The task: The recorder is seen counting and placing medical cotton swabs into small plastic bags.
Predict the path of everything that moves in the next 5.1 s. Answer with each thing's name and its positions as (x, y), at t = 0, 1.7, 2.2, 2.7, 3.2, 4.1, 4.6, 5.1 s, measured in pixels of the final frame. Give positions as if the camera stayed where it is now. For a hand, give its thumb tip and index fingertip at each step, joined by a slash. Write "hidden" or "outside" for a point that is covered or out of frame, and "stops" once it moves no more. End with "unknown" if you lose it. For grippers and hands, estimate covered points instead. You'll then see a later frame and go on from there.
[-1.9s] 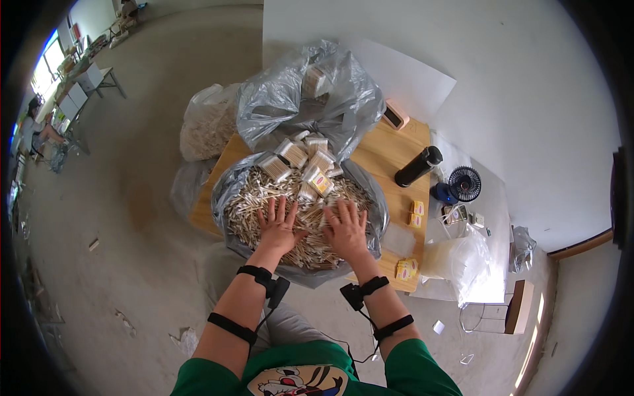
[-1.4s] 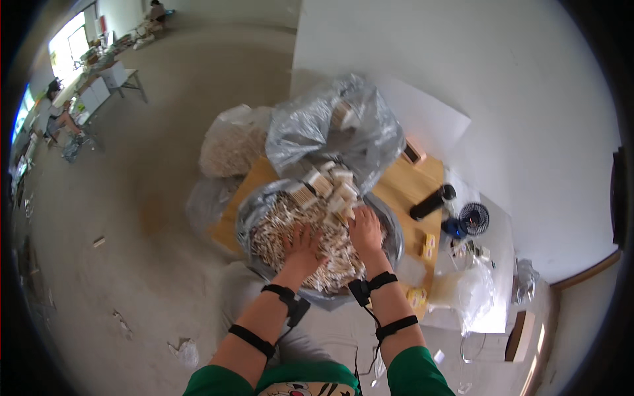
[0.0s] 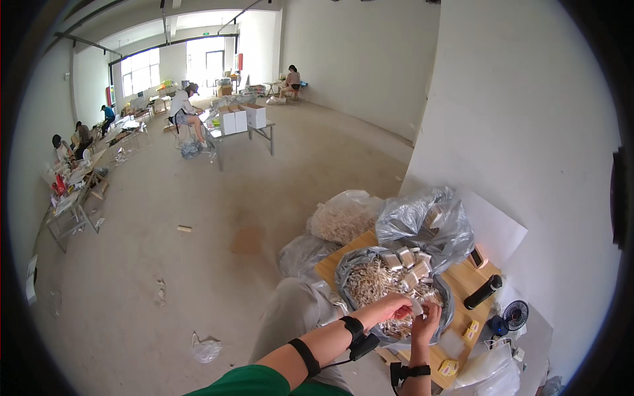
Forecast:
small clear plastic bag of cotton swabs: (416, 307) (417, 294) (417, 285) (410, 280) (406, 284) (403, 288) (398, 283) (390, 277)
left hand: (412, 301)/(413, 307) (410, 301)/(407, 300) (406, 286)/(398, 283) (404, 289)/(402, 284) (404, 285)/(401, 287) (397, 281)/(389, 289) (392, 275)/(383, 281) (385, 268)/(376, 273)
right hand: (422, 311)/(425, 305) (413, 301)/(417, 296) (418, 302)/(421, 298) (414, 290)/(419, 286) (412, 288)/(411, 288) (418, 295)/(410, 300) (420, 294)/(415, 301) (429, 294)/(434, 298)

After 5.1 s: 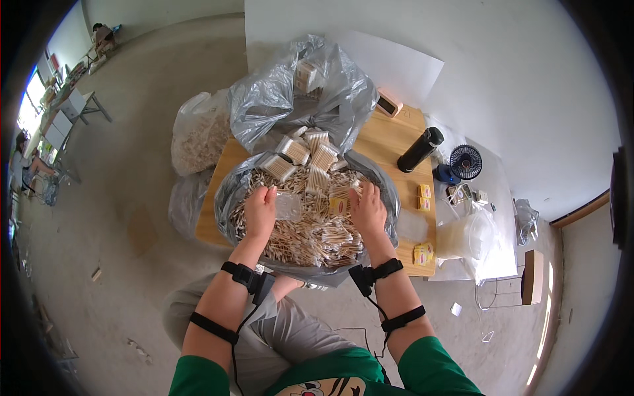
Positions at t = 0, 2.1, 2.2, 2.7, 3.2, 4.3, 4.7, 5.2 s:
small clear plastic bag of cotton swabs: (287, 206) (412, 225) stops
small clear plastic bag of cotton swabs: (317, 180) (317, 180) (317, 180) (317, 180) (312, 175) (318, 213) (326, 217) (331, 211)
yellow paper label: (339, 204) (422, 256) stops
left hand: (274, 188)/(267, 201) (347, 223)/(352, 198) (351, 219)/(353, 195) (313, 234)/(315, 216) (302, 225)/(299, 194) (321, 199)/(323, 207) (333, 212)/(331, 212) (324, 215)/(321, 215)
right hand: (353, 190)/(362, 191) (427, 228)/(437, 219) (420, 224)/(431, 214) (336, 198)/(340, 186) (308, 189)/(314, 172) (335, 213)/(335, 207) (334, 218)/(334, 208) (340, 213)/(346, 202)

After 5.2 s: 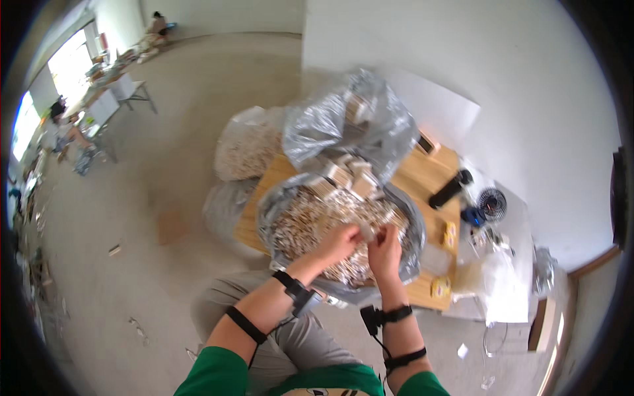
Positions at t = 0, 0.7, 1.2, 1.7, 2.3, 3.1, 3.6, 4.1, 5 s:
small clear plastic bag of cotton swabs: (367, 234) (370, 226) (359, 231) (359, 236) (354, 227) (346, 233) (352, 235) (350, 231) (337, 218)
yellow paper label: hidden (364, 222) (361, 230) (358, 239) (353, 225) (346, 234) (356, 235) (358, 234) (370, 229)
left hand: (358, 238)/(355, 237) (354, 224)/(347, 226) (357, 233)/(350, 229) (354, 223)/(345, 225) (341, 210)/(336, 217) (342, 220)/(336, 223) (342, 221)/(337, 225) (339, 215)/(332, 221) (322, 202)/(316, 207)
right hand: (373, 238)/(379, 228) (377, 235)/(378, 227) (365, 232)/(368, 223) (376, 220)/(374, 225) (371, 232)/(369, 232) (361, 223)/(361, 228) (370, 222)/(361, 226) (372, 222)/(366, 227) (384, 217)/(386, 220)

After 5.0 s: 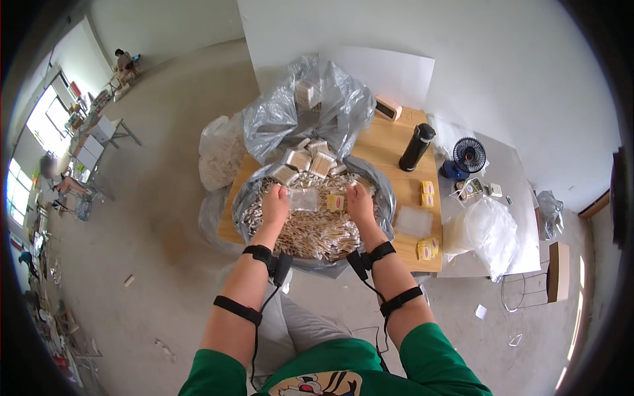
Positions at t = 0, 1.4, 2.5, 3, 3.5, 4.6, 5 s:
small clear plastic bag of cotton swabs: (303, 199) (348, 224) (412, 219) stops
small clear plastic bag of cotton swabs: (322, 164) (322, 164) (322, 164) (322, 164) (325, 160) (349, 224) (349, 228)
yellow paper label: (336, 202) (427, 244) stops
left hand: (283, 187)/(280, 192) (331, 213)/(331, 220) (326, 217)/(317, 196) (308, 213)/(298, 194) (317, 212)/(308, 194) (349, 212)/(349, 223) (347, 218)/(345, 222)
right hand: (347, 188)/(352, 191) (420, 249)/(428, 253) (363, 212)/(367, 196) (334, 196)/(335, 182) (334, 165)/(337, 160) (354, 219)/(354, 219) (354, 225)/(353, 222)

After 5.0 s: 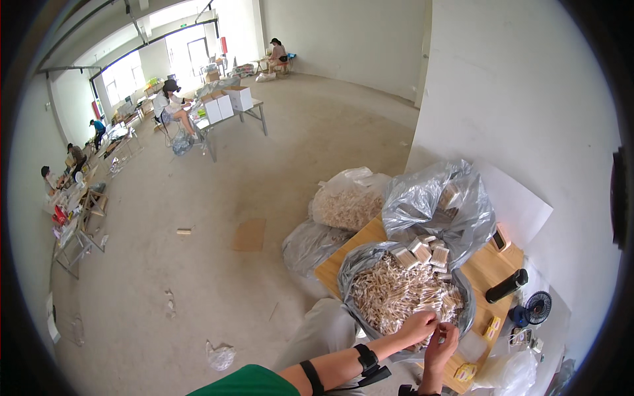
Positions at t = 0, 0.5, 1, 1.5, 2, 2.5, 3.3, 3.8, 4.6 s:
small clear plastic bag of cotton swabs: (437, 330) (436, 318) (444, 307) (436, 305) (433, 305) (430, 299) (426, 307) (430, 310) (424, 310)
left hand: (437, 321)/(432, 323) (429, 320)/(424, 319) (430, 307)/(421, 305) (430, 305)/(428, 300) (430, 295)/(422, 297) (428, 291)/(422, 292) (426, 289)/(414, 295) (432, 296)/(422, 302) (421, 291)/(411, 298)
right hand: (439, 329)/(441, 327) (444, 320)/(448, 316) (441, 321)/(445, 313) (442, 306)/(445, 301) (444, 298)/(444, 300) (437, 292)/(439, 293) (437, 305)/(434, 306) (438, 307)/(437, 307) (440, 307)/(433, 310)

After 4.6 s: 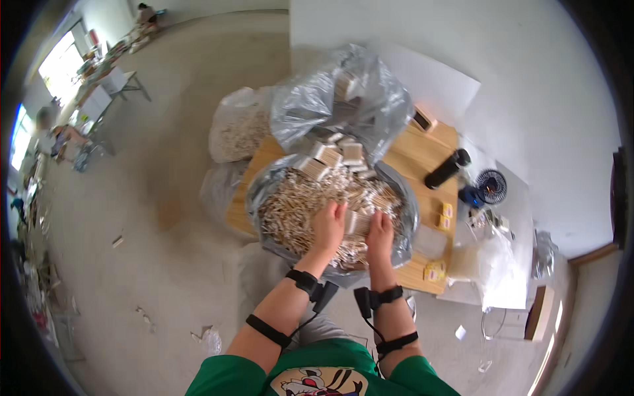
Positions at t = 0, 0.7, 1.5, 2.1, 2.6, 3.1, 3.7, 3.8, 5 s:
small clear plastic bag of cotton swabs: (358, 224) (348, 213) (300, 196) (332, 221) (379, 248) (435, 245) (434, 243) (434, 243) hidden
small clear plastic bag of cotton swabs: hidden hidden hidden hidden hidden hidden (373, 176) (373, 176) (373, 213)
yellow paper label: (359, 224) (352, 214) (329, 211) (411, 255) (435, 271) stops
left hand: (346, 203)/(338, 214) (334, 194)/(325, 204) (296, 171)/(286, 179) (315, 196)/(310, 208) (368, 222)/(362, 232) (373, 227)/(373, 212) (337, 217)/(332, 193) (338, 219)/(333, 194) (349, 203)/(346, 203)
right hand: (377, 213)/(370, 219) (385, 202)/(384, 210) (335, 221)/(334, 205) (412, 257)/(415, 251) (434, 272)/(444, 267) (439, 254)/(447, 248) (374, 214)/(381, 196) (369, 212)/(376, 194) (388, 216)/(389, 214)

